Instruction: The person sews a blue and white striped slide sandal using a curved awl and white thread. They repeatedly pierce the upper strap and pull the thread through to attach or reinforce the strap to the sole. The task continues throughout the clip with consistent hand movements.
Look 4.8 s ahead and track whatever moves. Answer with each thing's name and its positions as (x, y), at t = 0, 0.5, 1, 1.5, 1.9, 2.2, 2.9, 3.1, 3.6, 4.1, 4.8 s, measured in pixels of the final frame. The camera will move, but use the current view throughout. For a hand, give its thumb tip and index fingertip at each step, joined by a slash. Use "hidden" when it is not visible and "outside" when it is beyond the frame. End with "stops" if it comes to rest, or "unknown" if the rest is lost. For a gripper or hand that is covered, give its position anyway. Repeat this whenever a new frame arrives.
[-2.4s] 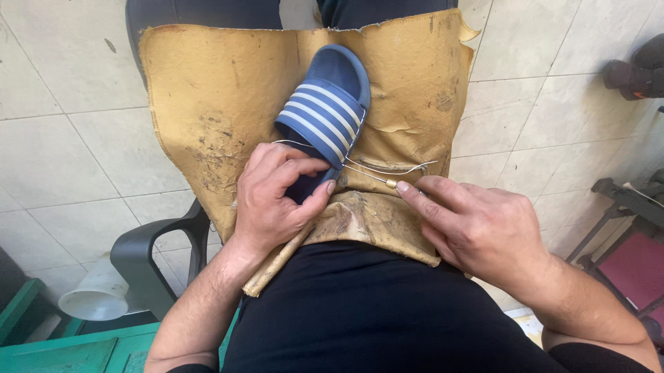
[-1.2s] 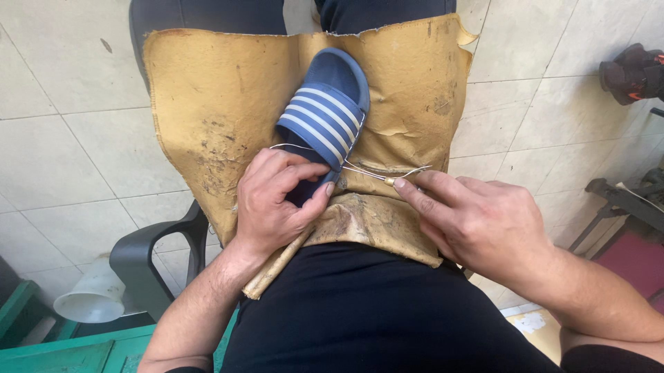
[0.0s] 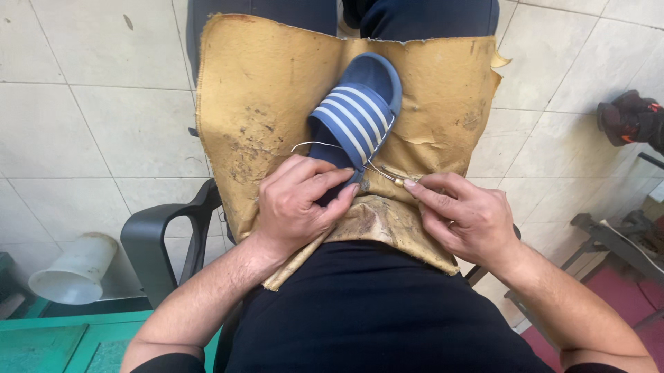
blue and white striped slide sandal: (353, 124) (357, 146) (357, 151) (357, 142) (355, 134) (355, 134) (357, 133) (358, 132) (355, 130) (357, 126) (356, 125)
awl with wooden handle and brass collar: (403, 183) (408, 196) (424, 214) (429, 212) (415, 194) (408, 189) (409, 186) (406, 189) (405, 189) (407, 176) (499, 199)
white thread: (380, 172) (385, 181) (391, 185) (393, 181) (385, 171) (385, 173) (389, 172) (392, 173) (399, 176) (394, 169) (388, 165)
left hand: (354, 181)/(352, 172) (340, 172)/(348, 158) (350, 174)/(349, 169) (339, 163)/(343, 155) (331, 146)/(332, 140) (349, 147)/(353, 142) (357, 161)/(357, 164) (355, 165)/(355, 165) (350, 165)/(349, 163) (342, 172)/(347, 161) (349, 165)/(354, 158)
right hand: (424, 203)/(405, 189) (433, 212)/(414, 193) (437, 213)/(418, 196) (439, 213)/(419, 196) (428, 210)/(411, 191) (428, 203)/(412, 188) (428, 203)/(411, 186) (420, 206)/(407, 190) (421, 208)/(407, 192) (406, 196)/(405, 170) (403, 184)/(382, 170)

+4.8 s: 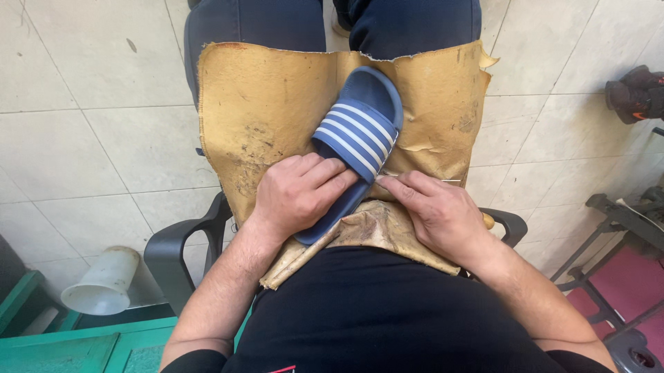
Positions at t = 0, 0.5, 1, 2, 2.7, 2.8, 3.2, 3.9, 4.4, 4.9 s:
blue and white striped slide sandal: (353, 145) (355, 145) (353, 146) (360, 149) (366, 148) (370, 147) (366, 148) (368, 151) stops
white thread: (388, 177) (394, 178) (382, 186) (378, 185) (389, 186) (388, 183) (389, 187) stops
left hand: (349, 185)/(354, 176) (355, 179)/(357, 177) (358, 178)/(356, 179) (354, 192)/(355, 181) (386, 195)/(374, 196) (384, 193)/(374, 194) (376, 187)/(374, 189) (379, 195)/(379, 197) (384, 196)/(382, 197) (384, 191)/(377, 185)
right hand: (404, 194)/(382, 183) (413, 206)/(384, 183) (399, 206)/(382, 178) (380, 187)/(379, 182) (389, 189)/(389, 188) (389, 192)/(390, 191) (402, 185)/(401, 181) (393, 180)/(394, 180) (393, 188)/(392, 188) (387, 196)/(386, 185)

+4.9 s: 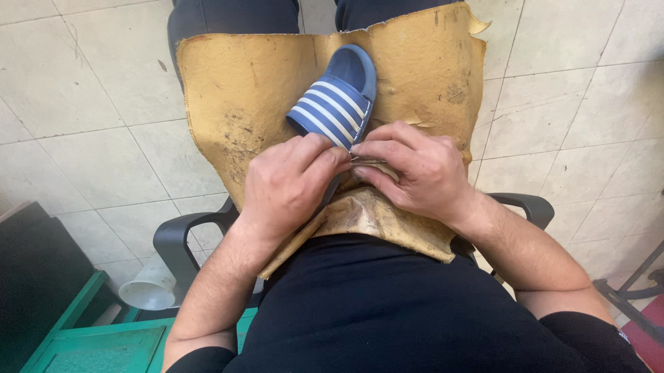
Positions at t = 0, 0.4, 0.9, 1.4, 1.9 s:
white thread: (353, 156) (348, 154) (350, 159) (366, 172) (366, 182)
left hand: (347, 158)/(343, 154) (344, 159)/(340, 158) (336, 169)/(336, 164) (338, 154)/(335, 154) (321, 154)/(314, 155)
right hand: (357, 166)/(353, 154) (352, 158)/(349, 152) (356, 158)/(353, 150) (381, 191)/(388, 183) (363, 130)/(362, 67)

